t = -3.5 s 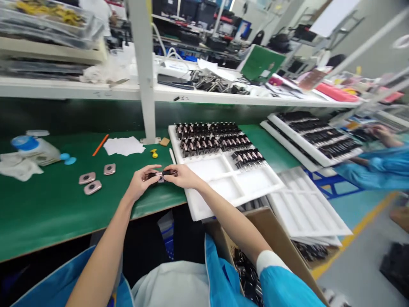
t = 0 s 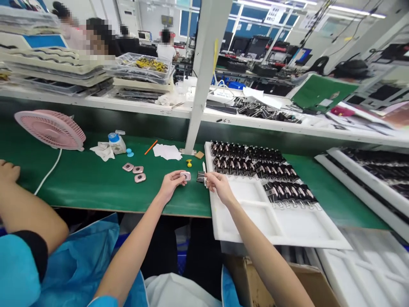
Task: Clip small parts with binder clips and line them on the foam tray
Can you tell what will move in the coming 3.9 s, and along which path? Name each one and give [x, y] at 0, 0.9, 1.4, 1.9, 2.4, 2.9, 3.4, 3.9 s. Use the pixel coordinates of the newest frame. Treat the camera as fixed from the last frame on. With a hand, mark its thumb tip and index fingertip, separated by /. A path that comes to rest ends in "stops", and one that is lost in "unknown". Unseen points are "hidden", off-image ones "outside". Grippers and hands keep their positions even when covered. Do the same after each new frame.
small pink square part: [186, 177] [188, 181] [191, 174] [194, 175] [194, 177] [193, 180] [191, 182] [188, 184]
black binder clip: [201, 177] [195, 182] [185, 181] [186, 183] [186, 184] [185, 186] [184, 186] [181, 184]
black binder clip: hidden hidden hidden hidden [296, 255] [216, 170] [201, 181] [196, 185]
left hand: [187, 176]/[186, 172] [190, 180]/[189, 175] [191, 176]/[186, 167] [193, 177]/[189, 167] [193, 178]/[189, 170] [192, 180]/[189, 174] [191, 183]/[192, 178] [193, 186]/[194, 181]
right hand: [208, 172]/[205, 179] [200, 181]/[198, 178] [311, 279]/[305, 280] [272, 300]/[276, 302] [305, 269]/[297, 274] [217, 176]/[220, 175] [206, 180]/[200, 182] [202, 183]/[197, 185]

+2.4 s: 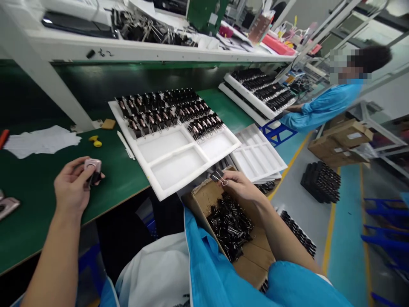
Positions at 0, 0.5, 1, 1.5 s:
small pink square part: [93, 166] [98, 170] [98, 174] [96, 178]
black binder clip: [95, 178] [95, 182] [91, 183] [85, 185]
black binder clip: [215, 175] [117, 143] [113, 165] [108, 173]
left hand: [99, 166]/[91, 158] [98, 171]/[96, 163] [97, 175]/[100, 167] [103, 177]/[107, 169]
right hand: [221, 180]/[219, 186] [118, 151]/[129, 145] [115, 161]/[115, 165] [112, 167]/[113, 171]

